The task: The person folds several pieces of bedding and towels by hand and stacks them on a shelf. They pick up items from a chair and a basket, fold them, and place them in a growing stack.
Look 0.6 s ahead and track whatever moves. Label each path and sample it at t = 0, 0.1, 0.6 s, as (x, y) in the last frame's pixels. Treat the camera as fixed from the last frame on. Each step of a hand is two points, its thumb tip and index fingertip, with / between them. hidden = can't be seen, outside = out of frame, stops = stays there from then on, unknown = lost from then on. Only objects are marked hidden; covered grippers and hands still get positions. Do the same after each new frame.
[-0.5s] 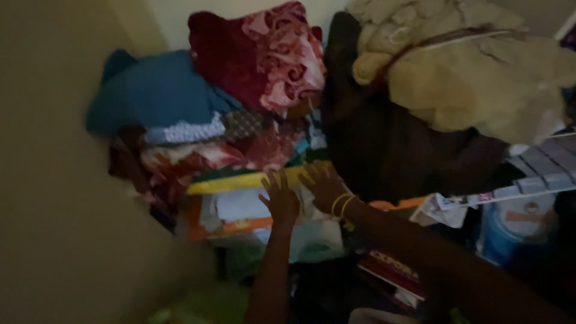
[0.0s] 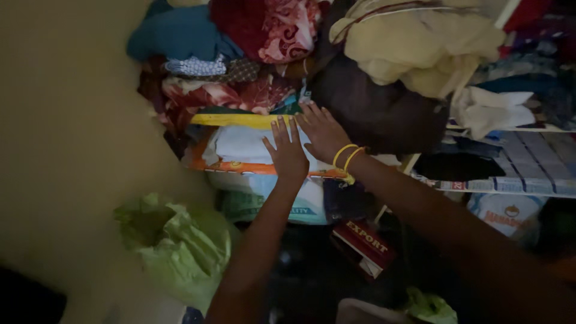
left hand: (297, 148)/(290, 118) (304, 154)/(298, 124) (444, 248)/(449, 212)
right hand: (306, 145)/(296, 114) (313, 153)/(304, 120) (459, 241)/(458, 203)

